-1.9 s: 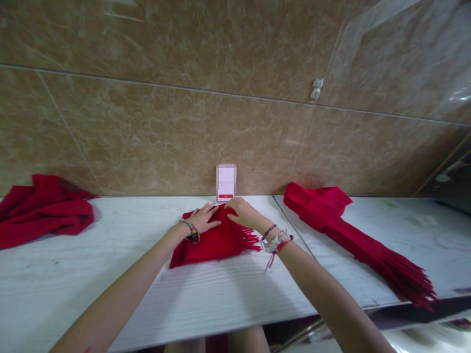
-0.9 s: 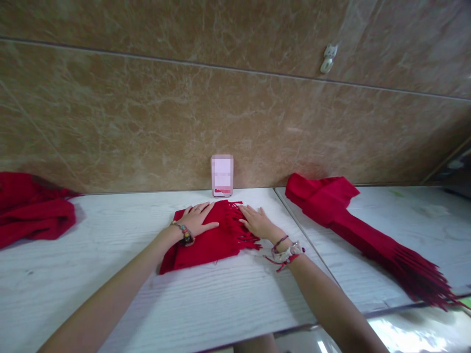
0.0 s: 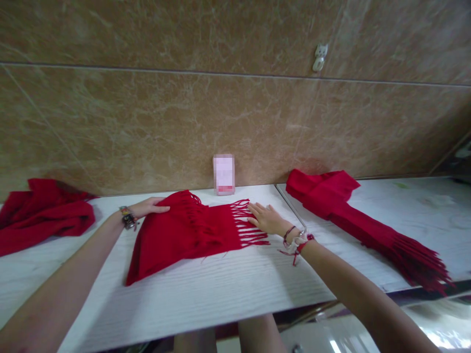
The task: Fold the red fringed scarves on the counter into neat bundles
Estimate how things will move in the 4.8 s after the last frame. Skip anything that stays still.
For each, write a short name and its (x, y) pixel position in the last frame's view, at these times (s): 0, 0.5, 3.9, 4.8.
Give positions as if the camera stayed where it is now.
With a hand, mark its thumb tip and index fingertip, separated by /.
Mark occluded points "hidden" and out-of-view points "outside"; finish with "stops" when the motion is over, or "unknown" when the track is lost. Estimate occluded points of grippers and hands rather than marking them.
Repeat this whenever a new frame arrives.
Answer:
red fringed scarf: (188, 233) (182, 247) (177, 242) (152, 250)
left hand: (173, 209)/(178, 210) (170, 224)/(174, 212) (20, 223)/(27, 224) (65, 252)/(62, 236)
right hand: (248, 220)/(246, 208) (270, 220)/(266, 208) (272, 221)/(265, 214) (220, 240)/(217, 223)

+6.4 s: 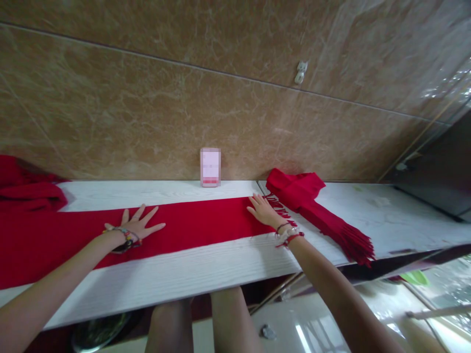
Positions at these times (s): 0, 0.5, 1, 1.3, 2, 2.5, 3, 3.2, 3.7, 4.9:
red fringed scarf: (151, 232) (144, 232) (146, 234) (143, 234) (138, 242) (137, 245) (138, 245) (141, 246) (150, 242) (151, 240)
left hand: (163, 229)/(157, 208) (155, 229)/(147, 211) (149, 215)/(152, 207) (136, 213)/(137, 212) (106, 246)/(110, 246) (96, 264)/(105, 261) (153, 249)/(159, 237) (193, 253)/(197, 227) (210, 241)/(213, 224) (200, 247)/(211, 234)
right hand: (242, 210)/(242, 199) (238, 229)/(237, 217) (240, 203)/(233, 195) (246, 201)/(242, 198) (269, 216)/(265, 218) (274, 228)/(268, 229) (274, 229)/(270, 231) (275, 230)/(273, 232) (276, 225)/(275, 228) (275, 227)/(268, 228)

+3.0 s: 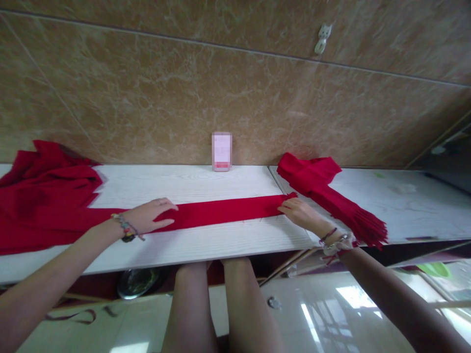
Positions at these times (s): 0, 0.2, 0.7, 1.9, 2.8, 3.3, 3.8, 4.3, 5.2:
red fringed scarf: (162, 218) (164, 219) (172, 217) (172, 216) (175, 214) (174, 214) (169, 215) (163, 214) (162, 214)
left hand: (174, 222)/(179, 213) (208, 228)/(211, 206) (223, 219)/(225, 204) (214, 224)/(223, 214) stops
right hand: (283, 211)/(279, 213) (284, 212)/(282, 214) (285, 207)/(285, 210) (284, 210)/(278, 210) (283, 200)/(278, 202) (285, 195)/(282, 197) (277, 203)/(276, 196) (254, 211)/(251, 199) (209, 221)/(201, 210)

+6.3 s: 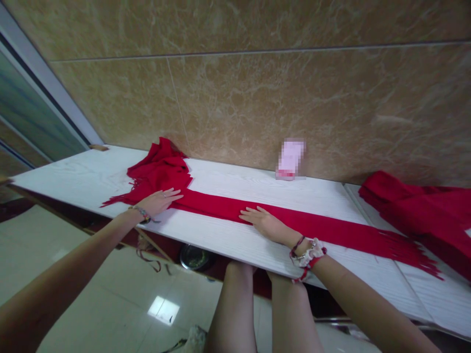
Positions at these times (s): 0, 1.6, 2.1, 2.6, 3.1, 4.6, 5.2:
red fringed scarf: (224, 208) (230, 210) (234, 210) (236, 210) (238, 210) (234, 207) (225, 205)
left hand: (169, 203)/(183, 199) (211, 209)/(220, 201) (264, 217)/(269, 205) unknown
right hand: (252, 223)/(238, 219) (320, 233)/(314, 222) (310, 225)/(308, 210) (364, 236)/(356, 226) (327, 242)/(318, 234) (327, 238)/(322, 236) (313, 235)/(308, 234)

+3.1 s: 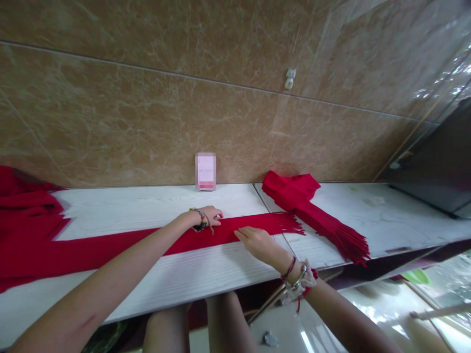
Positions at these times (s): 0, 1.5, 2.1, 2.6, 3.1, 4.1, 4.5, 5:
red fringed scarf: (147, 243) (142, 241) (127, 244) (137, 243) (133, 244) (129, 241) (147, 241) (143, 244)
left hand: (218, 225)/(221, 221) (212, 230)/(213, 217) (217, 222)/(219, 218) (235, 220)/(231, 221) (240, 207)/(242, 203) (240, 181)/(240, 176) (223, 196)/(223, 200) (227, 225)/(225, 212)
right hand: (241, 240)/(235, 236) (242, 236)/(239, 236) (230, 239)/(228, 239) (239, 237)/(237, 236) (247, 227)/(236, 215) (238, 196)/(237, 193) (241, 195)/(239, 193) (250, 223)/(249, 223)

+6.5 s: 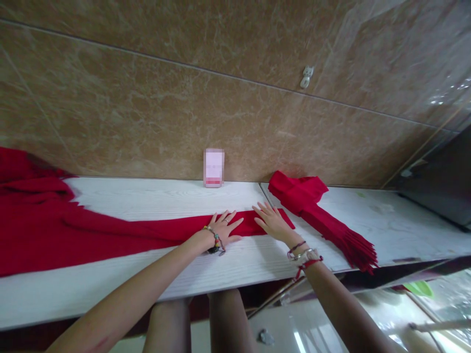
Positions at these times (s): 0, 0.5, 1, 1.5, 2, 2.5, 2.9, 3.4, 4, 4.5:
red fringed scarf: (151, 234) (156, 235) (147, 235) (138, 235) (137, 238) (134, 238) (133, 239) (146, 236) (157, 234) (152, 236)
right hand: (257, 220)/(252, 209) (253, 224)/(248, 213) (254, 225)/(248, 214) (258, 223)/(252, 214) (181, 237)/(175, 231) (170, 238)/(158, 237) (172, 246)/(158, 246) (167, 248)/(157, 238) (170, 242)/(170, 224) (239, 227)/(238, 220)

